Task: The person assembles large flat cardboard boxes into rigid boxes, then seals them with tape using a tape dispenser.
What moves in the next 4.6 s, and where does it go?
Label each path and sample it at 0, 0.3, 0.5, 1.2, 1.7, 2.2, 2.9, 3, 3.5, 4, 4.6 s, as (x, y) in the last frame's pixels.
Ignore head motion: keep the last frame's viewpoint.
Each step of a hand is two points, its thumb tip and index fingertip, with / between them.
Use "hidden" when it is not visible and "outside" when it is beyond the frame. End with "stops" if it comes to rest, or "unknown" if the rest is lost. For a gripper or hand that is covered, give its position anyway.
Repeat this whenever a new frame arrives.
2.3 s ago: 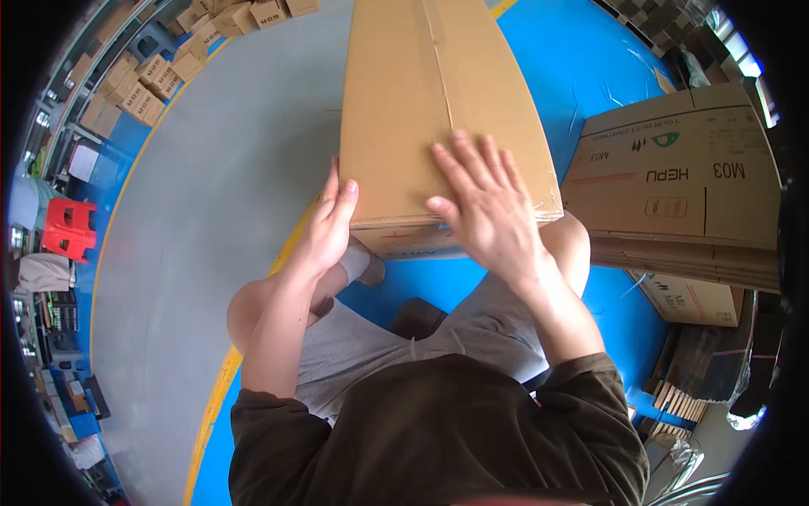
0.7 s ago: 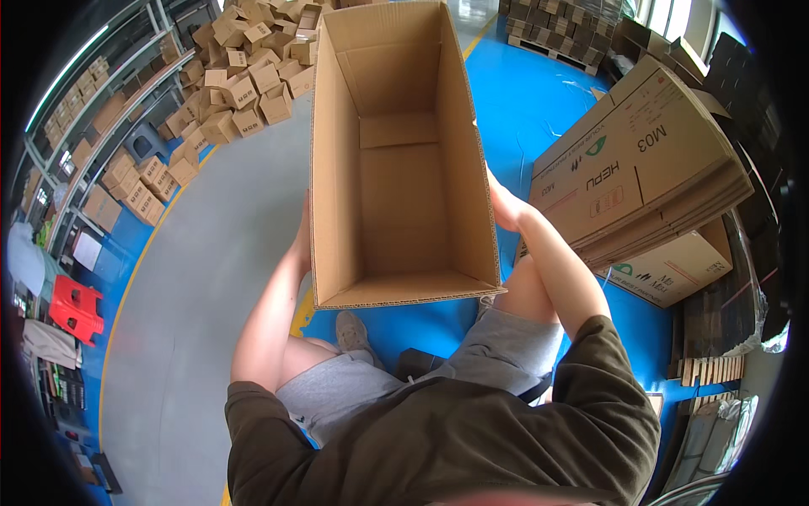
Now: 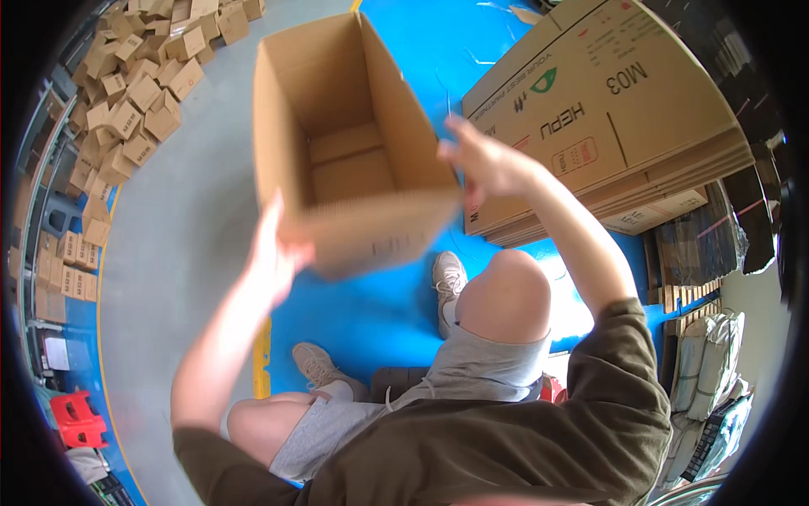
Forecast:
taped brown M03 cardboard box: (354, 152) (295, 9) stops
brown HEPU M03 cardboard box: (588, 114) (588, 114) (576, 110) (561, 107) (504, 100) (429, 76) (178, 228) (173, 261) (231, 268) (216, 278) (207, 296)
left hand: (267, 197)/(285, 201) (365, 172)/(359, 166) (326, 237)/(325, 228) (281, 276)/(278, 275) (274, 250)/(263, 237) (135, 156)/(103, 164) unknown
right hand: (454, 147)/(468, 121) (536, 108)/(553, 77) (676, 96)/(709, 85) (679, 37)/(695, 33) outside unknown

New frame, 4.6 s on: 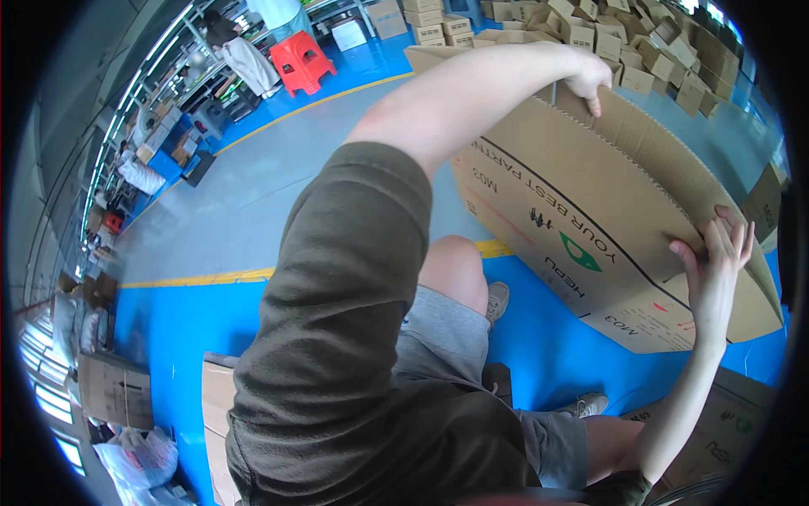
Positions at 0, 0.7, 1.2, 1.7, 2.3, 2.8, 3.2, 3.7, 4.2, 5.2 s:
brown HEPU M03 cardboard box: (600, 209) (628, 239) (649, 245) (666, 252) (649, 244) (655, 253) (647, 243) (650, 232) (646, 243) (631, 241)
left hand: (595, 117)/(594, 94) (522, 65)/(509, 40) (554, 98)/(552, 70) (524, 79)/(522, 64) (572, 151)/(574, 128) (582, 185)/(570, 176) (582, 188)/(598, 188) (580, 190)/(587, 213) (618, 170)/(582, 182) (670, 100)/(667, 62)
right hand: (681, 241)/(704, 234) (717, 408)/(724, 416) (734, 381)/(744, 389) unknown

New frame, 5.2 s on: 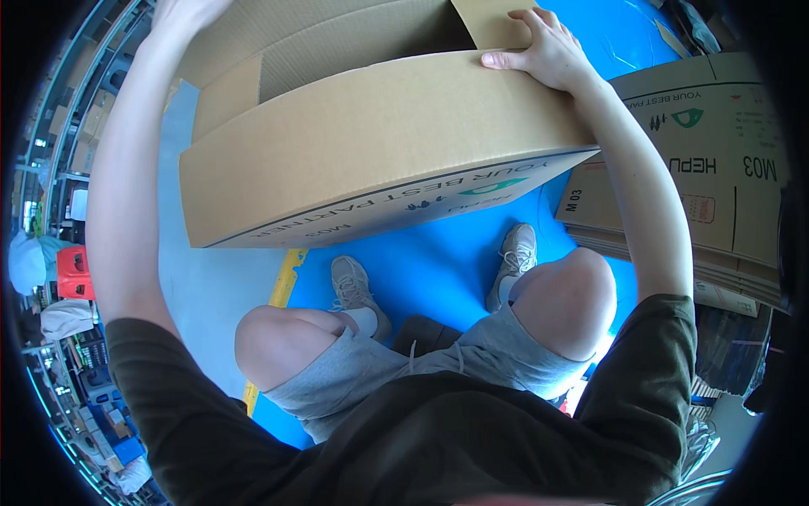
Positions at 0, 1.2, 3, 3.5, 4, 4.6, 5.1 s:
brown HEPU M03 cardboard box: (379, 126) (381, 132) (437, 198) (428, 198) (404, 191) (375, 183) (375, 183)
red tape dispenser with clear tape: hidden hidden (562, 414) (560, 414) (657, 342) (444, 84) (434, 81)
left hand: outside (221, 119)/(193, 124) (394, 134)/(408, 82) (412, 138)/(420, 85) (438, 146)/(432, 90) (304, 43)/(352, 58) (310, 37)/(355, 54)
right hand: (489, 67)/(523, 10) (515, 46)/(558, 36) (670, 300)/(687, 292) (543, 408)/(556, 415) (684, 294)/(704, 254) (423, 8)/(431, 62) (402, 17)/(438, 70)

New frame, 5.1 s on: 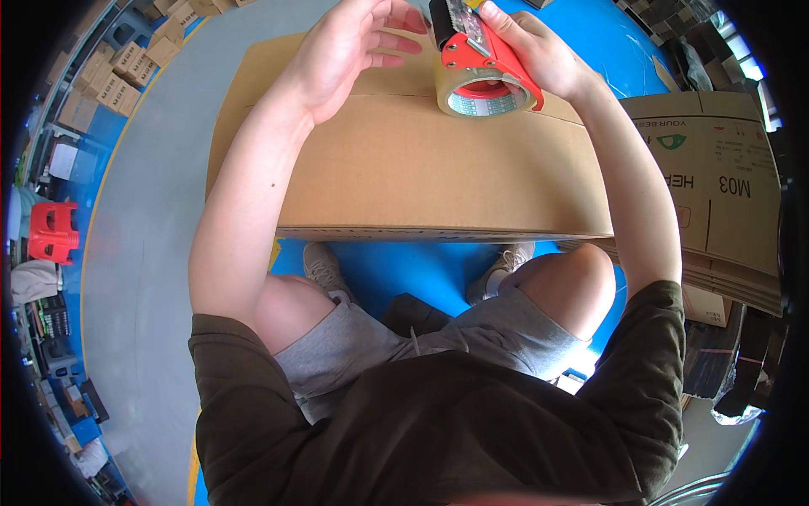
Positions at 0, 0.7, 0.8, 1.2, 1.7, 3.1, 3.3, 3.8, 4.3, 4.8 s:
red tape dispenser with clear tape: (484, 66) (478, 63) (472, 56) (473, 64) (515, 72) (607, 112) (615, 110) stops
left hand: outside/(435, 23) (388, 6)/(379, 40) (354, 1)/(342, 37) (279, 47)/(276, 77) (279, 58)/(280, 82) (262, 59)/(257, 88) (279, 76)/(267, 91) (282, 60)/(268, 79) (306, 81)/(289, 93) (309, 74)/(299, 78)
right hand: (480, 6)/(486, 59) outside/(478, 53) outside/(473, 49) (450, 7)/(478, 56) (508, 21)/(536, 47) (587, 67)/(608, 87) (601, 66)/(605, 95) (599, 71)/(609, 113) (617, 66)/(606, 94) (606, 66)/(603, 95)

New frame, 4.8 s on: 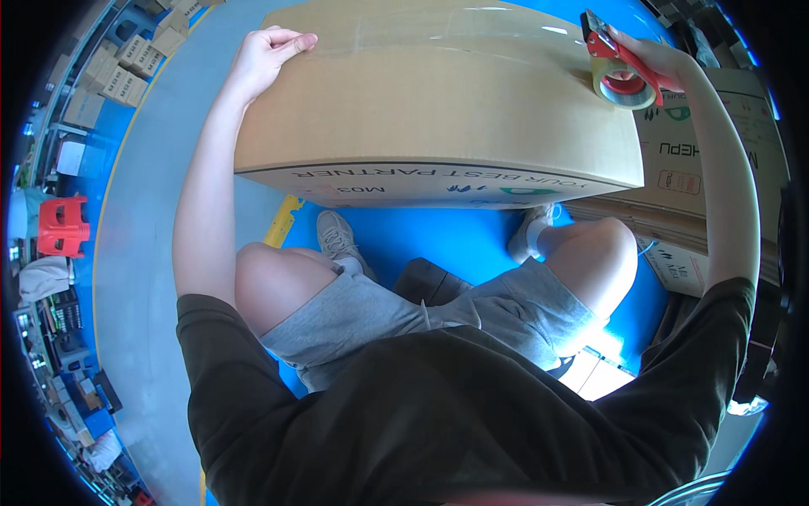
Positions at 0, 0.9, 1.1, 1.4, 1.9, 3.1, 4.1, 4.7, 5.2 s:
brown HEPU M03 cardboard box: (436, 108) (436, 108) (436, 108) (436, 108) (436, 108) (418, 111) (417, 112) (420, 110) (426, 109)
red tape dispenser with clear tape: (621, 66) (616, 67) (595, 62) (548, 40) (521, 39) (541, 45) (535, 43) stops
left hand: (316, 41)/(307, 47) (295, 27)/(288, 48) (270, 16)/(264, 34) (222, 40)/(220, 61) (214, 61)/(219, 69) (233, 54)/(239, 64) (240, 65)/(253, 78) (290, 73)/(261, 37) (272, 70)/(265, 67)
right hand: (609, 32)/(608, 62) (600, 35)/(620, 78) (566, 24)/(594, 64) (514, 10)/(552, 44) (482, 3)/(530, 44) (519, 7)/(548, 43) (509, 14)/(542, 43) (498, 11)/(541, 50) (500, 11)/(525, 35)

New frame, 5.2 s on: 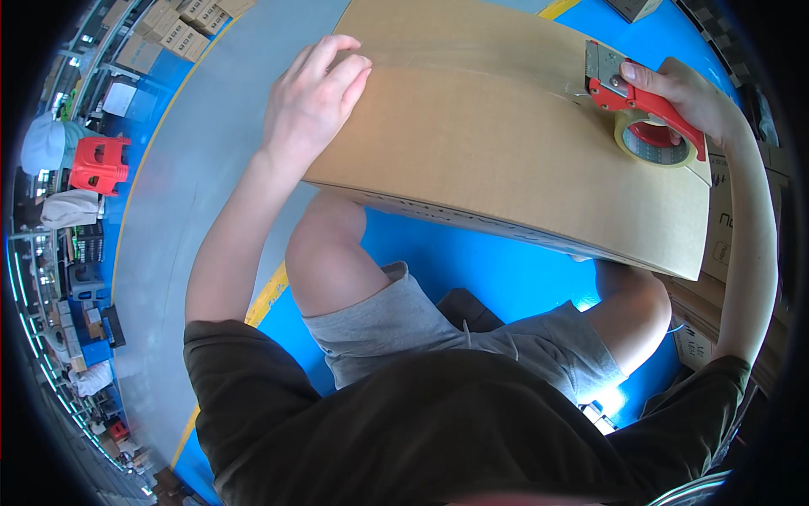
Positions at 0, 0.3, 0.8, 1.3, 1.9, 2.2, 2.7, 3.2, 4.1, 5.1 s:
brown HEPU M03 cardboard box: (506, 133) (506, 136) (532, 149) (542, 152) (546, 150) (541, 144) (621, 171) (613, 171) (620, 180) (594, 179)
red tape dispenser with clear tape: (642, 109) (644, 111) (718, 174) (725, 209) (709, 197) (713, 203) (710, 209) (703, 220) (674, 193) (648, 338)
left hand: (360, 68)/(353, 63) (358, 74)/(354, 72) (332, 81)/(335, 82) (330, 81)/(334, 80) (365, 109)/(364, 54) (371, 103)/(365, 49) (696, 201)/(702, 176) (686, 195)/(687, 176) (689, 197)/(692, 181) (725, 231)/(710, 209)
right hand: (621, 70)/(631, 94) (630, 81)/(637, 91) (711, 158)/(717, 178) (727, 196)/(727, 205) (714, 186)/(714, 197) (708, 192)/(712, 203) (707, 194)/(707, 214) (703, 206)/(703, 227) (677, 202)/(687, 193) (663, 350)/(646, 337)

